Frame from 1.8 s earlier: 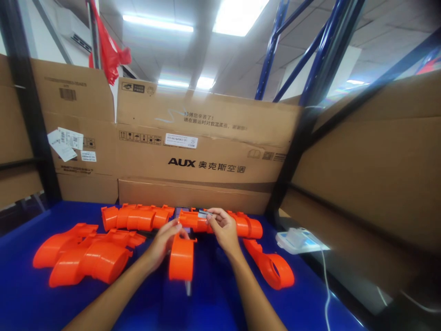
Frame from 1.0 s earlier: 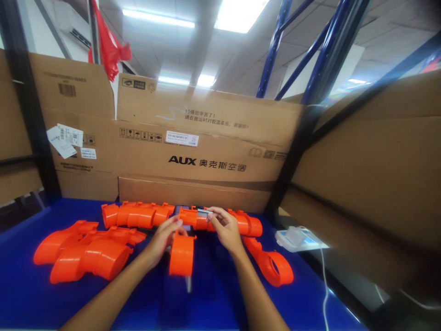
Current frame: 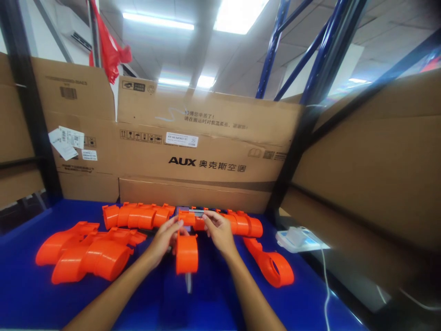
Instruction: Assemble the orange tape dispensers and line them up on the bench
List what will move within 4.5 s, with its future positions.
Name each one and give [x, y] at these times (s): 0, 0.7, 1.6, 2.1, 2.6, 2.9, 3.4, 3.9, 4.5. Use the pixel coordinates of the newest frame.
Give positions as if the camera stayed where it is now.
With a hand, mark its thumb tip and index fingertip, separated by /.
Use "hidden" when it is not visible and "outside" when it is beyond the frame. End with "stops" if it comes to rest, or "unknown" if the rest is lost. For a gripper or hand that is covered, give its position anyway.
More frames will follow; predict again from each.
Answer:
orange tape dispenser: [187, 248] [184, 246] [172, 229] [179, 244] [182, 258] [179, 264] stops
metal cutter blade: [198, 212] [191, 209] [173, 199] [181, 206] hidden hidden hidden hidden hidden
black blade cover: hidden hidden hidden [198, 225] [193, 217] [187, 221] stops
left hand: [183, 220]/[184, 217] [181, 218]/[178, 206] [165, 209]/[169, 213] [176, 218]/[177, 210] [185, 227]/[183, 214] [185, 229]/[184, 217] [183, 226]/[182, 217] stops
right hand: [204, 214]/[203, 212] [200, 219]/[198, 212] [188, 247]/[188, 244] [196, 228]/[195, 224] [199, 223]/[198, 213] [194, 227]/[192, 218] [205, 219]/[200, 216] [196, 246]/[200, 244] [202, 229]/[200, 232]

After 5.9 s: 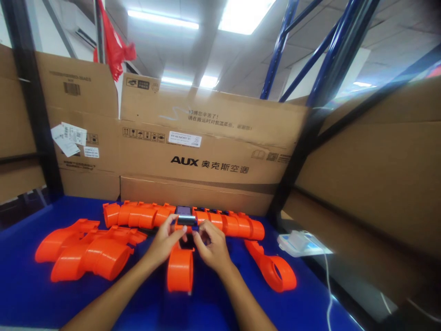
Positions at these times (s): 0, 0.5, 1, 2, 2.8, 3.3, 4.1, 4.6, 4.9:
orange tape dispenser: [181, 263] [180, 265] [183, 270] [183, 274] [179, 256] [183, 272] [189, 260] [200, 239] [200, 238]
blue plastic side piece: [196, 227] [195, 229] [199, 228] [191, 228] [176, 217] [187, 229] [182, 221] [186, 221] hidden
blue plastic side piece: hidden hidden hidden hidden hidden [209, 224] [198, 219] stops
left hand: [186, 227]/[185, 220] [188, 227]/[187, 221] [193, 230]/[189, 212] [192, 230]/[193, 222] [172, 214]/[191, 219] [186, 226]/[201, 236] [181, 221]/[191, 217] [186, 227]/[180, 210] [187, 227]/[180, 210]
right hand: [196, 231]/[201, 240] [195, 231]/[201, 240] [205, 220]/[199, 211] [195, 222]/[198, 224] [209, 245]/[205, 243] [211, 227]/[209, 229] [203, 220]/[199, 215] [204, 226]/[202, 214] [203, 227]/[201, 215]

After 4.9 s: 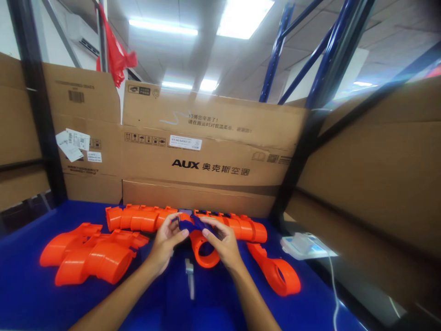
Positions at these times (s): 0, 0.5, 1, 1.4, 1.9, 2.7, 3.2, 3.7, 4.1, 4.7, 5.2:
orange tape dispenser: [201, 241] [199, 236] [189, 227] [187, 227] [189, 227] [189, 235] [200, 229] [261, 257] [257, 257] [256, 267] [256, 267]
orange tape dispenser: [276, 271] [276, 271] [276, 271] [276, 271] [276, 271] [276, 271] [276, 271] [279, 273] [281, 274] [285, 275] [281, 242]
blue plastic side piece: [198, 222] [202, 224] [200, 234] [198, 234] [199, 231] [182, 220] [189, 220] hidden hidden hidden hidden
left hand: [187, 230]/[181, 213] [186, 231]/[180, 209] [188, 231]/[181, 213] [186, 230]/[179, 217] [184, 228]/[181, 212] [174, 217]/[174, 222] [174, 217]/[178, 228] [177, 221]/[183, 223] [177, 221]/[182, 222] [178, 221]/[184, 223] [182, 225]/[188, 227]
right hand: [203, 230]/[201, 218] [202, 230]/[203, 212] [194, 244]/[197, 219] [193, 244]/[196, 220] [197, 239]/[201, 213] [202, 235]/[199, 216] [208, 237]/[213, 224] [264, 248]/[274, 244] [257, 249]/[268, 246] [279, 265]/[281, 259] [281, 242]/[286, 228]

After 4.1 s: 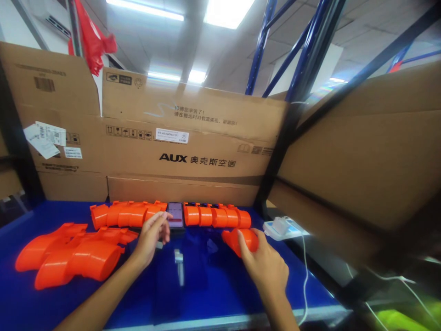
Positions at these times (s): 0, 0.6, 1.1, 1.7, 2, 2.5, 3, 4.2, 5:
orange tape dispenser: [262, 253] [265, 254] [261, 225] [166, 226] [166, 229] [166, 230] [166, 233] [168, 250] [172, 253]
metal cutter blade: hidden hidden hidden hidden hidden hidden [182, 220] [191, 211] [192, 211]
right hand: [241, 234]/[252, 230] [261, 246]/[263, 241] [261, 226]/[266, 212] [186, 210]/[183, 208] [180, 246]/[181, 240] [182, 257]/[182, 249] [187, 221]/[184, 220] [196, 211]/[197, 206] [197, 210]/[198, 206]

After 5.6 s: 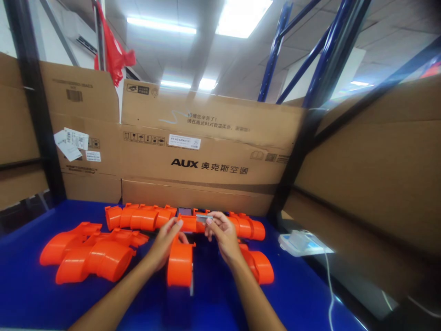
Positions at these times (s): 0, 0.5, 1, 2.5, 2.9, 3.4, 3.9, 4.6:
metal cutter blade: [203, 219] [198, 221] [196, 216] [182, 212] hidden hidden hidden hidden
black blade cover: hidden hidden hidden [196, 222] [191, 223] [191, 224] [183, 217] [183, 218]
left hand: [182, 220]/[183, 225] [185, 224]/[189, 224] [180, 218]/[182, 226] [182, 220]/[181, 218] [187, 226]/[189, 221] [189, 232]/[190, 224] [181, 225]/[180, 231] [183, 224]/[181, 227]
right hand: [207, 219]/[208, 213] [203, 221]/[204, 218] [207, 218]/[205, 217] [199, 228]/[199, 219] [198, 228]/[195, 217] [195, 231]/[192, 222] [197, 235]/[201, 236] [198, 243]/[197, 244]

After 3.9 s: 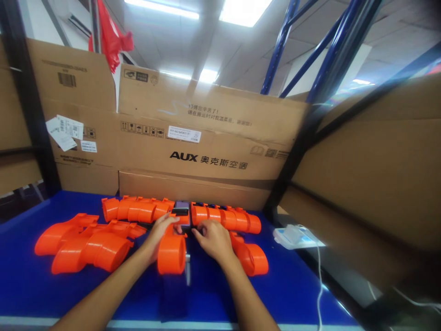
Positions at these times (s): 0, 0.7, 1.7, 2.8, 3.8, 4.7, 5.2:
orange tape dispenser: [172, 248] [173, 249] [172, 249] [179, 258] [179, 258] [177, 260] [182, 268]
left hand: [179, 218]/[178, 224] [181, 217]/[179, 220] [179, 217]/[178, 219] [187, 222]/[186, 219] [187, 222]/[187, 219] [187, 223]/[187, 221] [192, 230]/[190, 211]
right hand: [195, 228]/[198, 229] [195, 236]/[194, 237] [193, 230]/[196, 233] [197, 218]/[204, 215] [197, 223]/[199, 225] [193, 229]/[197, 234] [201, 218]/[194, 212]

